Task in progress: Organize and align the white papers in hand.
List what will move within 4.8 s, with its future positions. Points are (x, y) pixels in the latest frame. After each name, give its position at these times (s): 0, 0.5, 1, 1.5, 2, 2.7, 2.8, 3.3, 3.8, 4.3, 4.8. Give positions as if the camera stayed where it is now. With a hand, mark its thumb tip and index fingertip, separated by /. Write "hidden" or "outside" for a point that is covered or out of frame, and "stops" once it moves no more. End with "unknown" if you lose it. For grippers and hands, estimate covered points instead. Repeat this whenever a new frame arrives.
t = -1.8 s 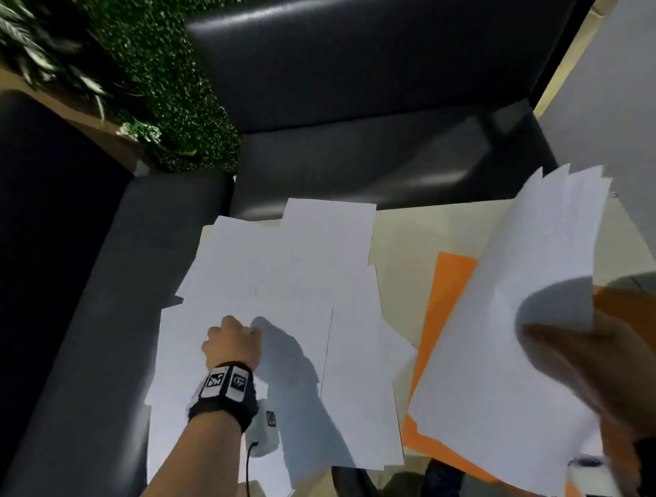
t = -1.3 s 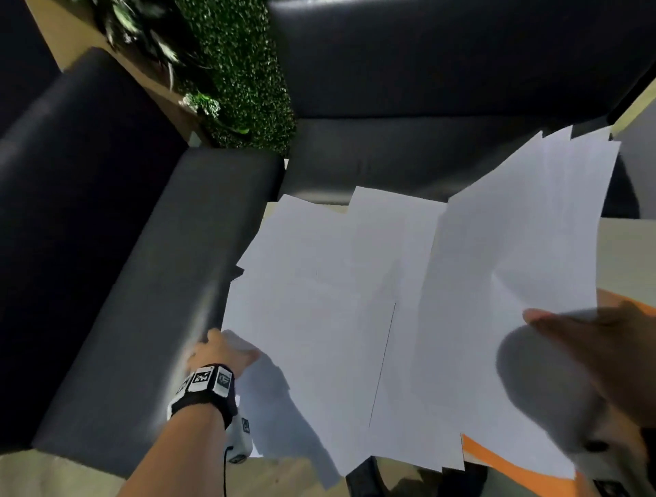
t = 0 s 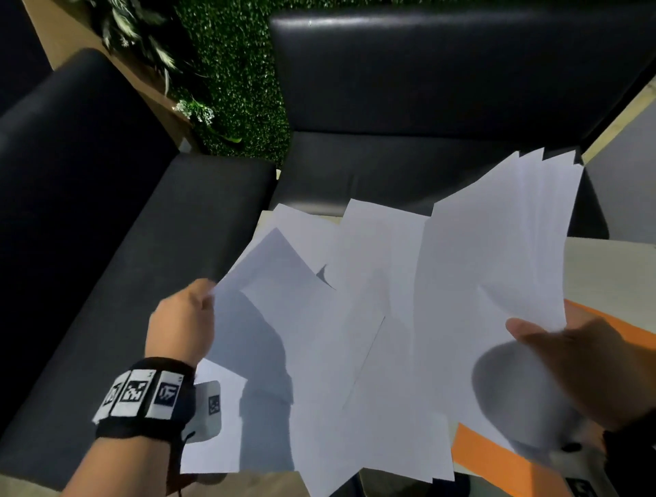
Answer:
stack of white papers: (497, 297) (529, 248) (596, 335) (525, 317) (640, 240) (639, 274) (632, 289) (634, 268) (642, 272) (640, 270) (637, 262)
white paper sheet: (297, 348) (431, 334) (486, 346) hidden hidden hidden hidden hidden hidden hidden hidden
left hand: (200, 299)/(216, 294) (372, 214)/(360, 221) (448, 249)/(434, 252) (453, 226)/(415, 183) (512, 267)/(528, 244) (542, 262)/(563, 220) (540, 259)/(557, 221) (536, 245)/(562, 215) (532, 268)/(546, 227) (530, 265)/(560, 228) (537, 244)/(576, 222)
right hand: (508, 324)/(532, 358) (526, 331)/(515, 324) (585, 346)/(562, 334) (578, 337)/(568, 331) outside outside outside outside outside outside outside

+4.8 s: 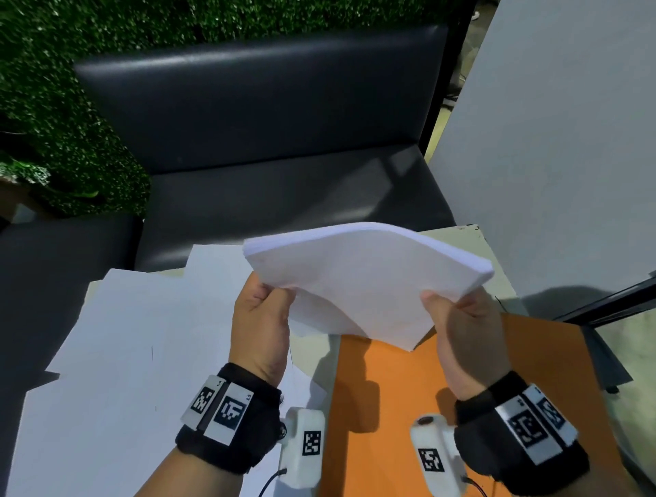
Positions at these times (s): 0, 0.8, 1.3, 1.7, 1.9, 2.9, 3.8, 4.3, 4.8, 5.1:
stack of white papers: (367, 279) (368, 292) (338, 272) (365, 277) (353, 294) (355, 324) (379, 310) (385, 313) hidden hidden
bunch of loose white sheets: hidden hidden hidden (240, 432) (240, 432) (243, 429) (209, 321) (256, 325) hidden hidden
left hand: (297, 279)/(308, 256) (304, 308)/(317, 289) (271, 309)/(276, 280) outside outside outside (149, 391)/(126, 406) (205, 354)/(158, 350) unknown
right hand: (423, 294)/(414, 285) (414, 314)/(410, 297) (383, 317)/(383, 335) (392, 319)/(392, 339) (379, 333)/(378, 335) (375, 359)/(372, 370) (403, 336)/(402, 335) (403, 337)/(405, 325) unknown

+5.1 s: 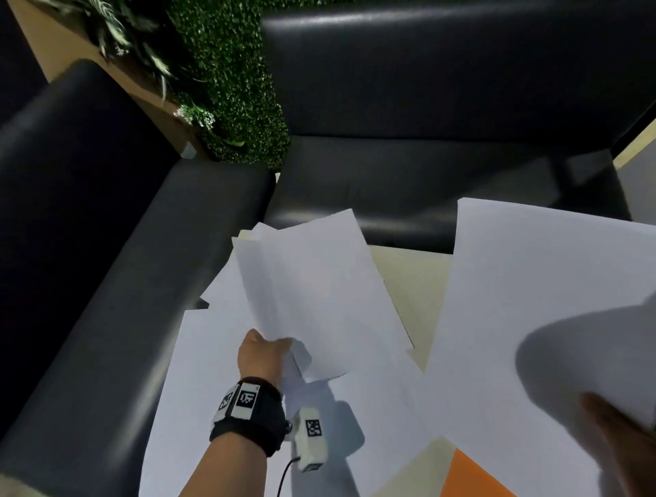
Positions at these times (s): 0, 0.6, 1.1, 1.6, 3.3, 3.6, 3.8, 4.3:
bunch of loose white sheets: hidden hidden hidden hidden hidden (376, 348) (411, 378) hidden

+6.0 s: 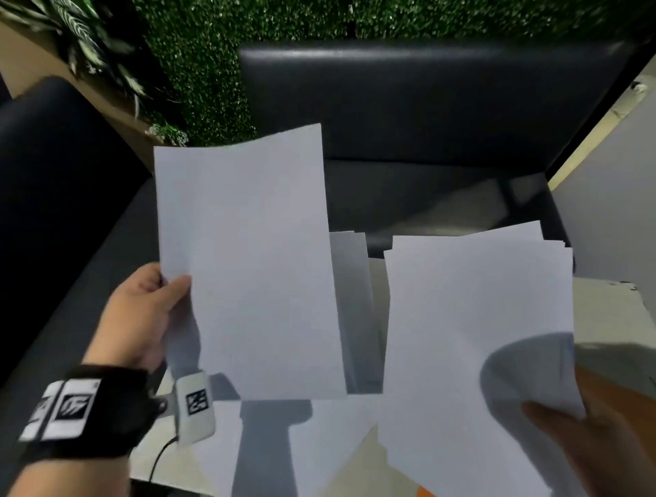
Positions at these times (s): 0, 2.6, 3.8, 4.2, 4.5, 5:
stack of white papers: hidden (538, 423) (450, 380) (437, 383) (401, 367) (360, 270)
white paper sheets: (292, 441) (317, 416) (430, 374) hidden hidden hidden

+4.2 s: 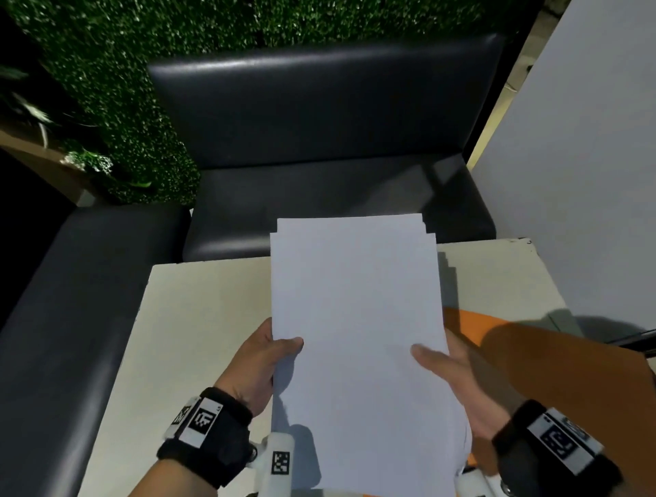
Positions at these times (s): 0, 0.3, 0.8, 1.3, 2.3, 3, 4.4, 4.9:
stack of white papers: (359, 354) (324, 346) (272, 264) (268, 284) (275, 294) (276, 262) (275, 282) (279, 244)
left hand: (302, 348)/(303, 327) (261, 324)/(255, 309) (212, 296)/(204, 266) (223, 312)/(215, 282) (219, 320)/(217, 278) (213, 293)/(206, 274) (223, 311)/(221, 289) (229, 283)/(218, 259)
right hand: (411, 338)/(404, 319) (381, 334)/(366, 312) (334, 275)/(328, 262) (324, 292)/(318, 266) (328, 291)/(328, 256) (334, 273)/(335, 276) (331, 298)/(323, 262) (332, 259)/(322, 251)

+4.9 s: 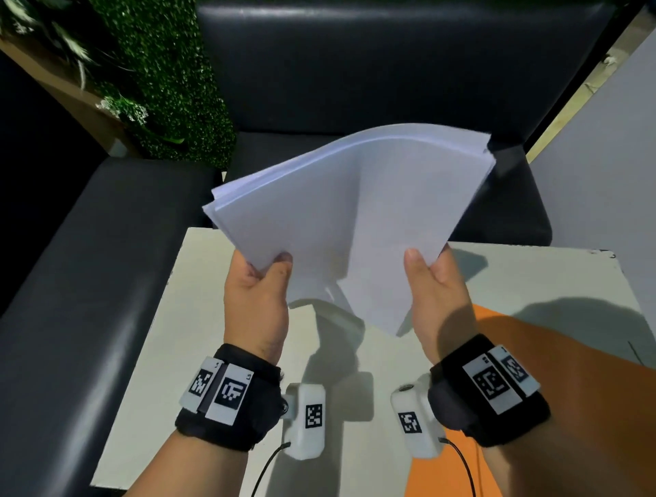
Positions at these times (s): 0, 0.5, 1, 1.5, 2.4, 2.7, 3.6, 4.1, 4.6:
stack of white papers: (351, 223) (348, 238) (348, 251) (345, 238) (349, 240) (351, 233) (350, 238) (345, 240) (348, 233)
left hand: (285, 261)/(279, 233) (288, 259)/(284, 228) (283, 261)/(281, 220) (284, 253)/(280, 224) (293, 268)/(291, 237) (294, 271)/(294, 242) (287, 260)/(289, 226) (291, 262)/(289, 229) (292, 254)/(294, 228)
right hand: (411, 250)/(402, 239) (410, 258)/(409, 233) (401, 273)/(400, 257) (397, 275)/(386, 266) (400, 276)/(398, 252) (398, 279)/(393, 260) (443, 221)/(525, 149) (446, 213)/(450, 166) (435, 222)/(471, 156)

